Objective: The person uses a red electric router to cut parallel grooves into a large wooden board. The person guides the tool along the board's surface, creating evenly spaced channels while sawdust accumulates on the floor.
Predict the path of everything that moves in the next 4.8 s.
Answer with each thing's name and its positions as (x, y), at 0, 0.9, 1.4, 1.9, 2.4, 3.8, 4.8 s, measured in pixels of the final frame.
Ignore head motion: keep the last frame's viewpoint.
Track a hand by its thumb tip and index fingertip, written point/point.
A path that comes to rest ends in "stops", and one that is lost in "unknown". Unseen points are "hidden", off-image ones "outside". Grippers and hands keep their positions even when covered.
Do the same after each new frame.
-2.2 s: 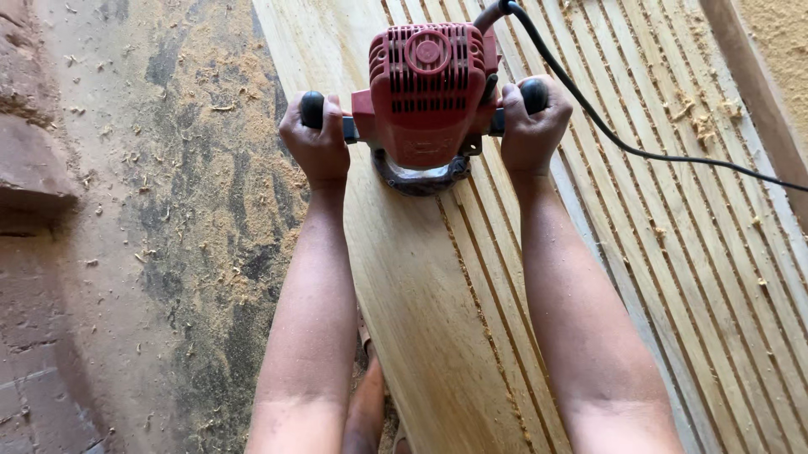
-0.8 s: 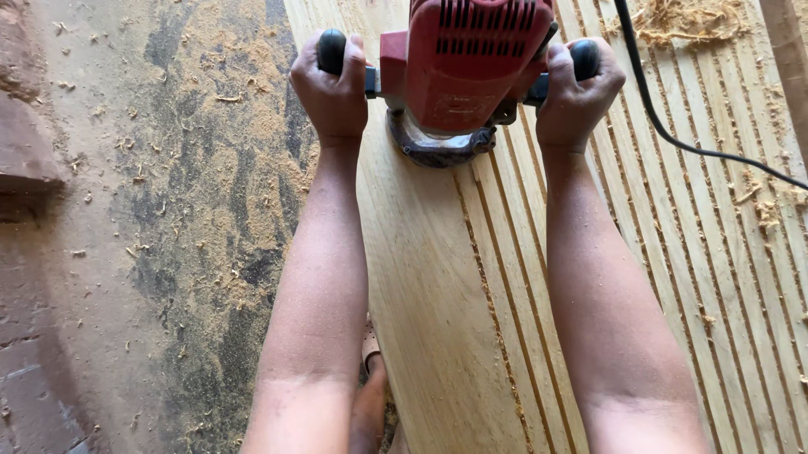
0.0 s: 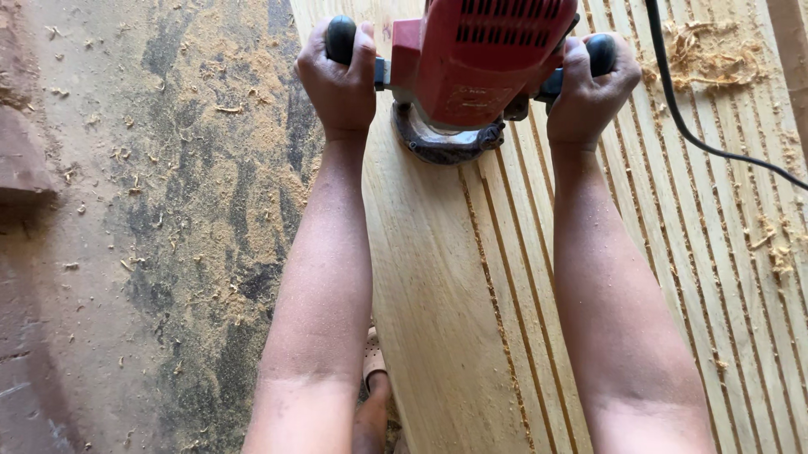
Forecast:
red electric router: (470, 66) (459, 20) outside outside outside outside outside
left hand: (365, 25)/(360, 47) outside outside outside outside outside outside
right hand: (577, 42)/(574, 63) outside/(579, 3) outside outside outside outside outside

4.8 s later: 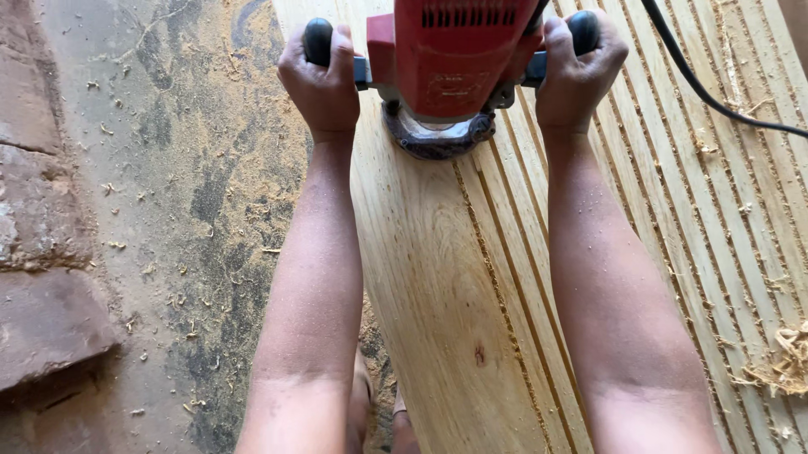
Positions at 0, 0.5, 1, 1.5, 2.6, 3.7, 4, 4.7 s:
red electric router: (451, 63) (438, 26) outside outside outside outside outside outside
left hand: (340, 27)/(343, 48) outside/(330, 21) outside outside outside outside outside outside
right hand: (558, 23)/(560, 48) outside/(540, 12) outside outside outside outside outside outside

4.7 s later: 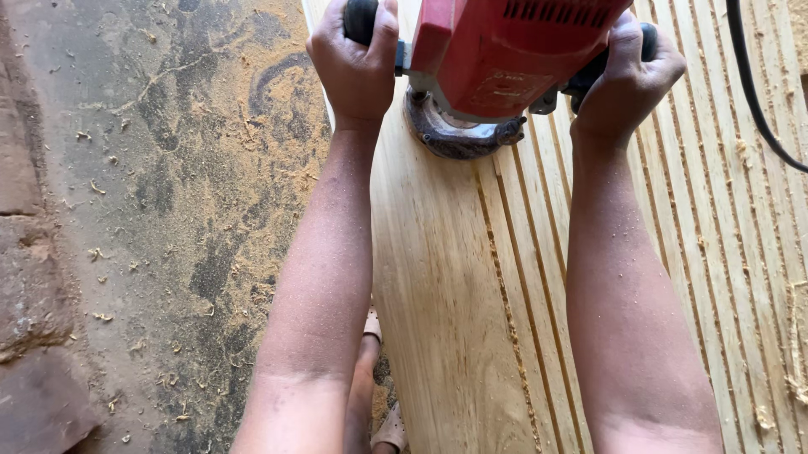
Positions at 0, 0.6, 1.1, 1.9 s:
red electric router: (502, 57) (485, 9) outside outside
left hand: outside/(379, 29) outside outside outside
right hand: (631, 22)/(620, 50) outside outside outside

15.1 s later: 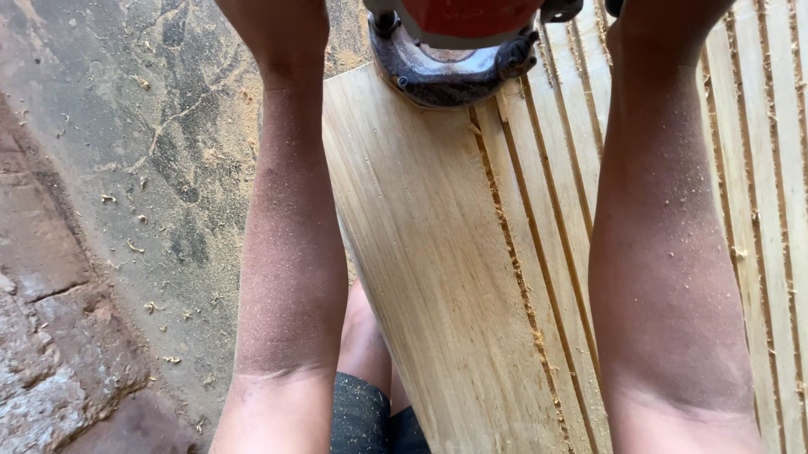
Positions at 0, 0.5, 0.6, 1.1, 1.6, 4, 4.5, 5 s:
red electric router: hidden hidden hidden (512, 75) (518, 143) hidden hidden (590, 400)

